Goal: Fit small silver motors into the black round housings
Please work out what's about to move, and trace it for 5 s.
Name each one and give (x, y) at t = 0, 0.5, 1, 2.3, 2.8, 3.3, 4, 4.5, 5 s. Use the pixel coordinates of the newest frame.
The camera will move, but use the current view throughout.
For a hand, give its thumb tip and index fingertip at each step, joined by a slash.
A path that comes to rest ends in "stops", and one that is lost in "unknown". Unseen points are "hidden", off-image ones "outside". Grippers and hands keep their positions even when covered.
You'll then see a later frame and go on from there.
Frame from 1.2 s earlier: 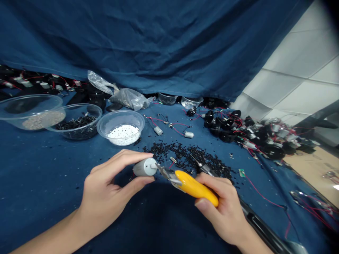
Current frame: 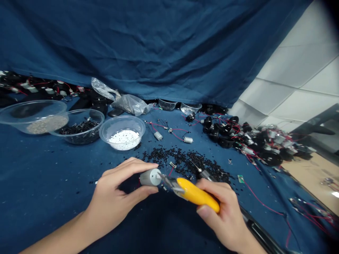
yellow utility knife: (193, 193) (192, 191) (192, 191) (194, 195) (194, 195) (196, 194) (194, 192) (194, 193) (205, 164)
left hand: (155, 183)/(157, 169) (151, 180)/(148, 169) (151, 180)/(151, 169) (150, 183)/(156, 177) (150, 182)/(155, 176) (149, 181)/(155, 175) (149, 181)/(156, 175) (150, 184)/(155, 174) (154, 179)/(155, 171)
right hand: (195, 204)/(196, 205) (192, 203)/(195, 205) (192, 204)/(194, 204) (197, 211)/(196, 204) (198, 212)/(195, 201) (197, 209)/(196, 202) (195, 205)/(197, 205) (195, 204)/(196, 204) (203, 174)/(207, 164)

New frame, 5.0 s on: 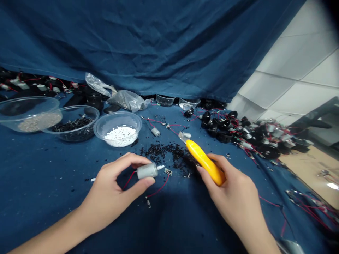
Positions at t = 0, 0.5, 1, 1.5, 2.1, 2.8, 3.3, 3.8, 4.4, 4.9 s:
small silver motor with wires: (147, 171) (150, 176) (151, 181) (143, 160) (157, 186) (155, 184) (156, 186) (157, 188) (157, 188) hidden
yellow utility knife: (202, 159) (211, 162) (220, 175) stops
black round housing: hidden hidden (220, 129) (202, 128) (174, 176) (171, 182) (170, 186) (169, 189) (171, 188) (182, 221)
left hand: (149, 175)/(151, 167) (155, 181)/(156, 177) (159, 185)/(159, 181) (149, 165)/(147, 159) (157, 191)/(157, 182) (156, 188)/(155, 180) (158, 190)/(154, 185) (160, 192)/(156, 189) (164, 194)/(157, 189) (164, 207)/(169, 195)
right hand: (201, 169)/(205, 159) (218, 169)/(219, 163) (217, 131)/(221, 128) (208, 120)/(201, 123) (178, 157)/(165, 159) (175, 166)/(167, 170) (174, 173)/(165, 173) (171, 183)/(162, 176) (163, 202)/(161, 169) (143, 253)/(177, 194)

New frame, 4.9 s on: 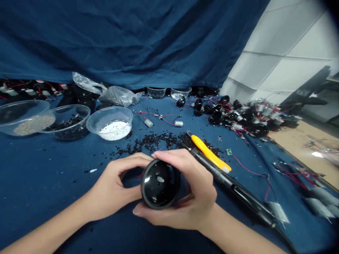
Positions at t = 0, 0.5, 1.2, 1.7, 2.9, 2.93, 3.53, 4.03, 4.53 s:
black round housing: (160, 184) (158, 188) (157, 193) (160, 185) (161, 201) (161, 202) (157, 200) (159, 202) (158, 195)
left hand: (154, 183)/(158, 173) (153, 187)/(155, 180) (146, 189)/(150, 185) (147, 189)/(152, 178) (154, 198)/(156, 194) (154, 200)/(156, 198) (148, 191)/(154, 183) (151, 203)/(150, 212) (147, 188)/(149, 185)
right hand: (131, 213)/(150, 161) (132, 205)/(145, 169) (129, 207)/(146, 170) (128, 202)/(149, 168) (136, 253)/(135, 185) outside/(134, 186) (128, 238)/(136, 179) outside/(131, 192) (129, 235)/(137, 178)

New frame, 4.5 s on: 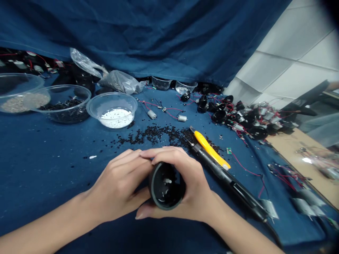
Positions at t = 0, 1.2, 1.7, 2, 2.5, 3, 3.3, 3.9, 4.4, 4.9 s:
black round housing: (167, 186) (167, 186) (170, 199) (167, 195) (165, 191) (163, 193) (164, 193) (167, 194) (173, 191) (172, 164)
left hand: (153, 178)/(154, 176) (155, 183)/(156, 180) (159, 198)/(162, 198) unknown
right hand: (136, 223)/(149, 167) (135, 224)/(149, 168) outside/(143, 187) (142, 242)/(144, 180) (130, 226)/(145, 170) (132, 228)/(144, 172) (133, 233)/(143, 176) (133, 229)/(149, 173) (136, 229)/(158, 169) (168, 152)/(157, 154)

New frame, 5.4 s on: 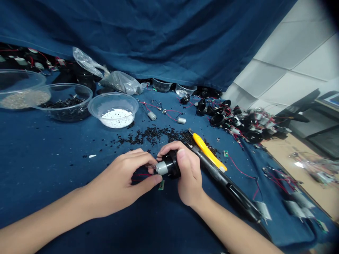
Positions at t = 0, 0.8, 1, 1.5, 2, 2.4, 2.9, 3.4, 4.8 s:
small silver motor with wires: (162, 168) (161, 176) (160, 175) (160, 178) (157, 172) (155, 175) (158, 176) hidden (167, 169)
black round housing: (174, 164) (174, 175) (171, 174) (170, 177) (172, 175) (172, 176) (176, 177) (181, 167) (184, 164)
left hand: (158, 176)/(155, 176) (162, 183)/(158, 190) (161, 180)/(155, 190) (160, 183)/(154, 194) (160, 181)/(165, 182) (160, 185)/(160, 179) (162, 182)/(166, 173) (164, 180)/(164, 166) (162, 181)/(164, 162)
right hand: (178, 150)/(161, 157) (182, 166)/(161, 168) (177, 167)/(154, 164) (176, 171)/(153, 169) (156, 179)/(153, 164) (150, 185)/(153, 161) (154, 182)/(163, 162) (153, 172)/(165, 152) (171, 153)/(172, 146)

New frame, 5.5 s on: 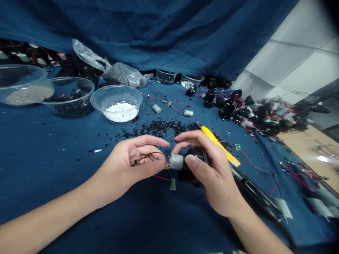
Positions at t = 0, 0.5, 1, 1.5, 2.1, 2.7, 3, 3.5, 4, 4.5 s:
small silver motor with wires: (176, 162) (178, 160) (178, 159) (169, 160) (164, 169) (155, 161) (154, 160) (156, 159) (157, 159) (157, 161)
black round housing: (194, 167) (193, 168) (193, 168) (183, 161) (169, 153) (162, 146) (161, 145) (164, 144) stops
left hand: (169, 161)/(170, 147) (166, 156)/(167, 141) (164, 155)/(166, 140) (170, 175)/(172, 148) (166, 162)/(173, 157) (158, 148)/(167, 156) (156, 147)/(164, 156) (158, 147)/(166, 156) stops
right hand: (183, 156)/(175, 142) (186, 150)/(176, 144) (185, 149)/(176, 145) (168, 150)/(168, 149) (206, 205)/(198, 200) (209, 184)/(209, 192) (197, 130)/(196, 131) (182, 123)/(184, 128) (179, 131)/(182, 131) (179, 127)/(180, 128)

